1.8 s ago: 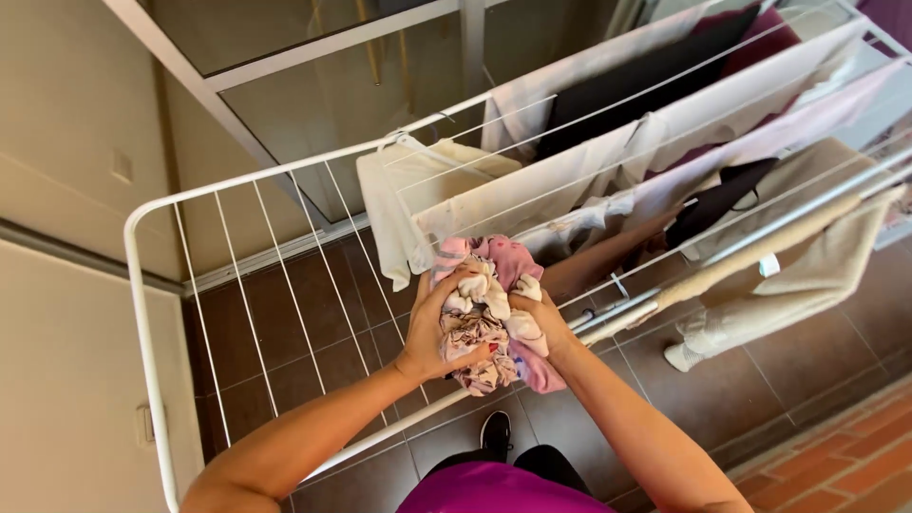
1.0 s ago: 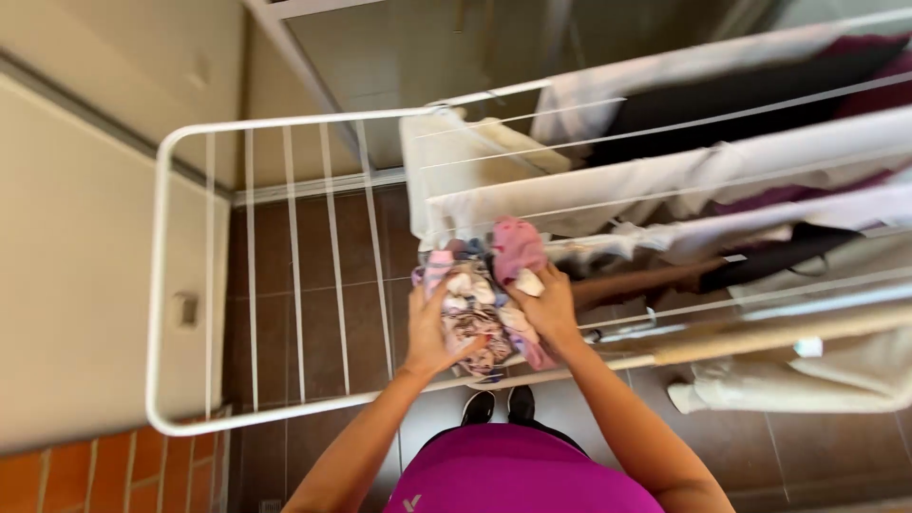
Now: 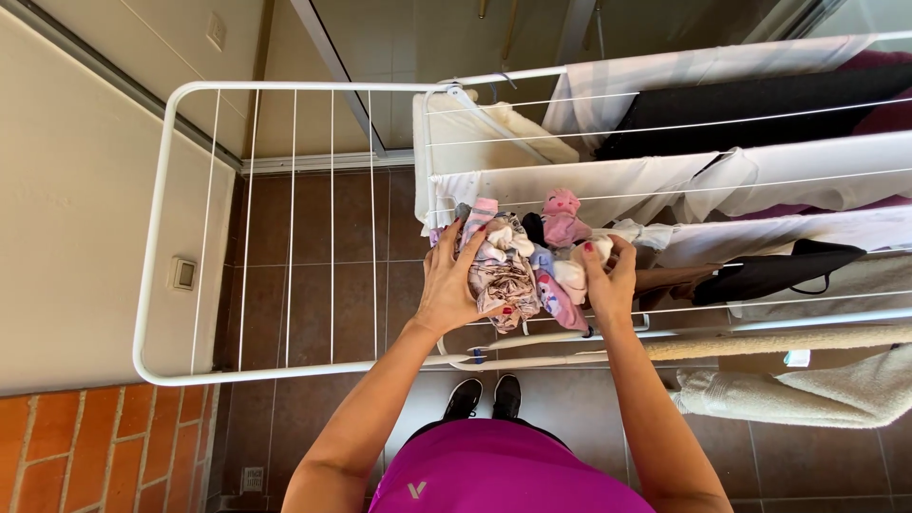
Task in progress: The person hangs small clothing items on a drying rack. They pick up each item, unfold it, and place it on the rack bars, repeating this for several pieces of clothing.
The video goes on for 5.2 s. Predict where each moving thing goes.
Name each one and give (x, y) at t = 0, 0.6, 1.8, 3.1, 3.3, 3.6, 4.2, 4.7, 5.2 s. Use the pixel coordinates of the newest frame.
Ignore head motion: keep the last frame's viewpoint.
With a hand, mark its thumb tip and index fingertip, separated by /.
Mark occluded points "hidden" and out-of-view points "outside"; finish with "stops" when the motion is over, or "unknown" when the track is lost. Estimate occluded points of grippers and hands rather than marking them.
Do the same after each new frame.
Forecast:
bundle of small clothes and socks: (524, 264) (524, 259) (562, 321) stops
pink floral underwear: (504, 289) (499, 282) (412, 231) (327, 336) (349, 383) (317, 422) outside (273, 507) (270, 479)
dark navy garment: (533, 228) (551, 254) (551, 254) (551, 254) (551, 254) (551, 254) hidden hidden hidden
left hand: (507, 310)/(487, 228) (507, 306)/(495, 253) (328, 273)/(319, 254) (203, 420)/(188, 390) (255, 454)/(256, 468) (188, 441)/(192, 434) outside (266, 485)/(279, 474) (196, 510)/(232, 486)
right hand: (587, 241)/(611, 233) (581, 279)/(609, 242) (497, 110)/(482, 136) (459, 289)/(439, 264) (415, 304)/(407, 277) (355, 393)/(348, 371) (357, 422)/(348, 421) outside (312, 448)/(305, 431)

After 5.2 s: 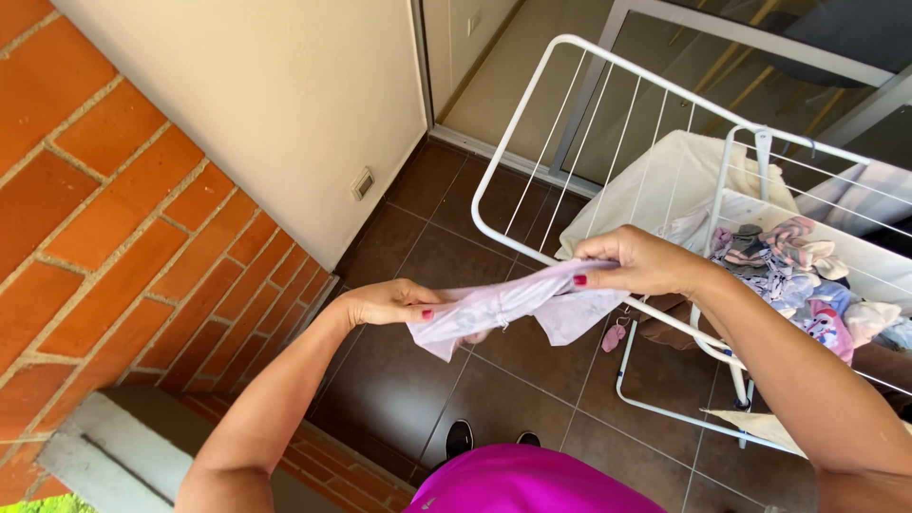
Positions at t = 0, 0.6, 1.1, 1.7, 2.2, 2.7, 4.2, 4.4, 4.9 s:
pink floral underwear: (513, 305) (487, 262) (438, 232) (359, 244) (351, 305) (338, 133) outside outside (732, 92)
left hand: (439, 309)/(450, 313) (359, 219)/(360, 243) (323, 245)/(318, 243) (236, 251)/(236, 256) (253, 295)/(249, 297) (260, 117)/(266, 105) outside outside (762, 10)/(782, 2)
right hand: (581, 281)/(565, 273) (606, 234)/(626, 242) (569, 185)/(578, 188) (475, 187)/(486, 188) (424, 292)/(422, 298) (422, 166)/(431, 141) (837, 12)/outside (850, 82)/(869, 65) (763, 219)/(786, 204)

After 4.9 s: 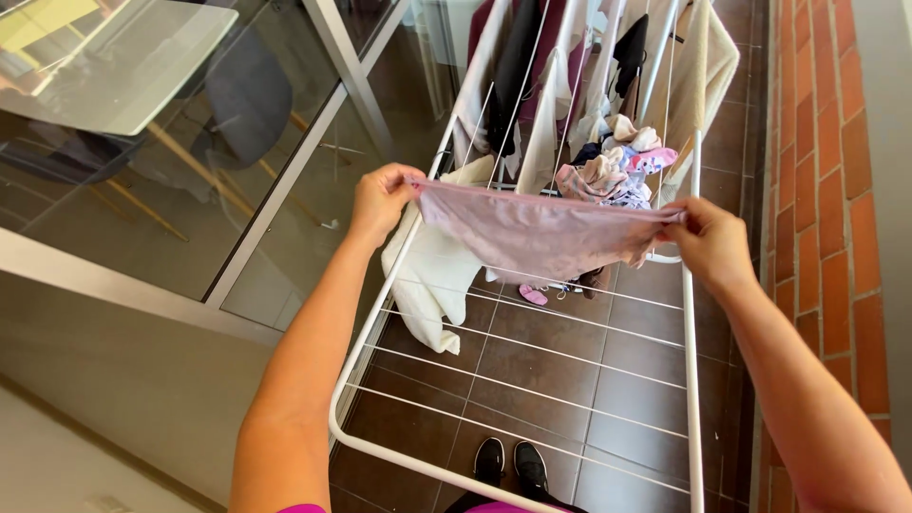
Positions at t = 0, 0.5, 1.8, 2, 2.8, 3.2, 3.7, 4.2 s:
pink floral underwear: (542, 232) (549, 249) (525, 286) (515, 274) (513, 279) (508, 272) (521, 275) (521, 275)
lilac underwear with dark print: (624, 191) (624, 191) (624, 191) (624, 191) (624, 191) (624, 191) (615, 220) (638, 217)
left hand: (418, 188)/(424, 174) (432, 216)/(444, 215) (441, 257)/(444, 256) (436, 256)/(441, 255) (435, 257)/(436, 257) (425, 252)/(425, 252) (436, 243)/(442, 229) (522, 238)/(531, 215)
right hand: (671, 229)/(662, 213) (669, 279)/(660, 263) (603, 297)/(601, 293) (605, 296)/(601, 294) (578, 289)/(578, 285) (580, 275)/(579, 271) (654, 208)/(664, 192) (699, 194)/(694, 189)

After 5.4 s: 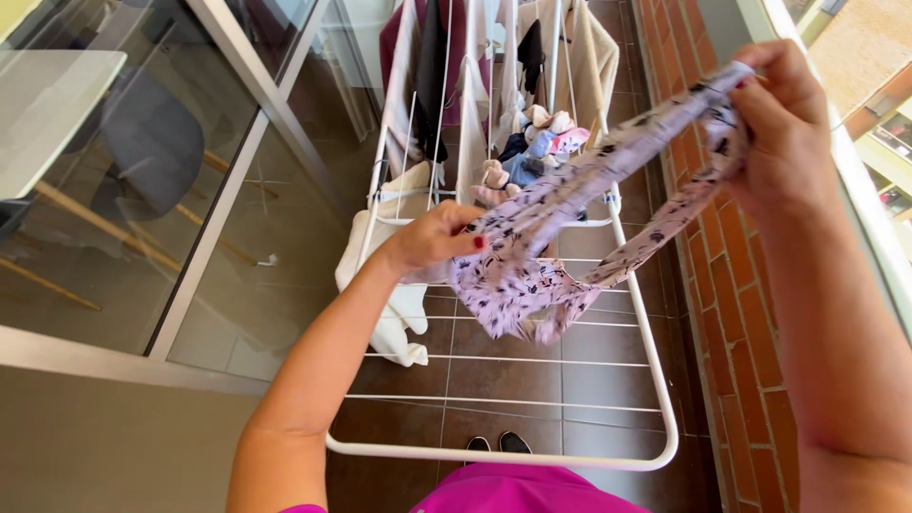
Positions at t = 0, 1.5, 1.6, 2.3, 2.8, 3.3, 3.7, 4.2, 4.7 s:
lilac underwear with dark print: (549, 249) (404, 406) (406, 411) (429, 461) (391, 469) (353, 485) outside outside outside
left hand: (489, 248)/(469, 255) (213, 406)/(223, 404) (216, 406)/(228, 400) outside (349, 503)/(340, 487) outside outside (323, 497)/(323, 500) outside
right hand: (727, 72)/(731, 75) (528, 365)/(520, 348) (528, 380)/(519, 373) (490, 293)/(489, 297) (430, 467)/(426, 456) (465, 433)/(456, 424) (432, 418)/(444, 426) (394, 456)/(407, 465) (372, 471)/(406, 468)

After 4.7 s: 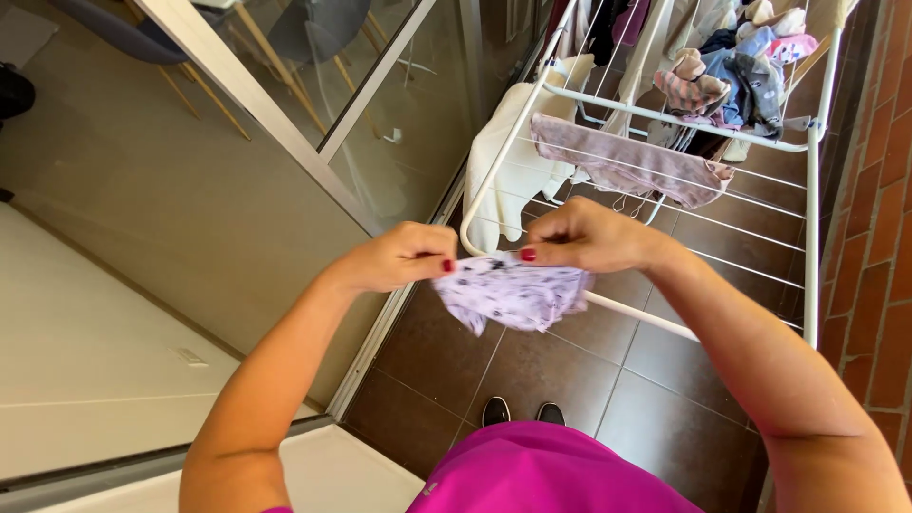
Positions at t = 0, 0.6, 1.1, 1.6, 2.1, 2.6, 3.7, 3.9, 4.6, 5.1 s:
lilac underwear with dark print: (513, 291) (459, 259) (381, 327) (383, 368) (417, 332) (444, 358) (589, 240) (634, 182) (699, 67) (711, 61)
left hand: (458, 263)/(441, 278) (329, 218)/(329, 218) (306, 220)/(313, 245) (231, 322)/(246, 333) (311, 260)/(309, 271) (306, 312)/(319, 311) (381, 182)/(378, 191) (434, 96)/(433, 89) (537, 16)/(541, 11) outside
right hand: (523, 257)/(550, 268) (581, 347)/(584, 347) (433, 444)/(431, 436) (482, 388)/(478, 381) (525, 375)/(528, 370) (558, 330)/(551, 329) (818, 269)/(823, 272) outside (881, 111)/(903, 96) outside

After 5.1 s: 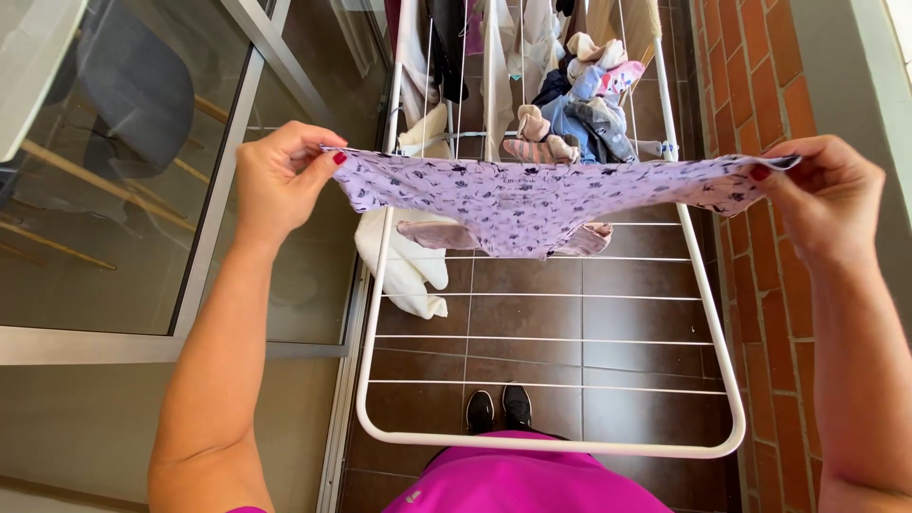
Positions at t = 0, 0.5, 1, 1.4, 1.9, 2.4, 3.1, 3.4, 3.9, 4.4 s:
lilac underwear with dark print: (534, 200) (539, 210) (542, 249) (536, 278) (511, 270) (507, 270) (513, 264) stops
dark navy garment: (553, 87) (553, 87) (553, 87) (553, 87) (553, 87) (553, 87) (553, 87) (549, 78) (546, 61) outside
left hand: (341, 150)/(341, 145) (369, 173)/(372, 170) (393, 231)/(401, 227) (399, 279)/(412, 289) (402, 289)/(416, 291) (421, 268)/(418, 267) (414, 277)/(420, 254) (416, 278)/(415, 254) (405, 270)/(400, 253) (419, 243)/(415, 220)
right hand: (751, 167)/(771, 153) (733, 192)/(746, 182) (692, 242)/(690, 230) (679, 293)/(661, 298) (670, 291)/(652, 298) (594, 261)/(599, 257) (577, 140)/(578, 135) (571, 90)/(559, 87) (569, 58)/(554, 59) outside

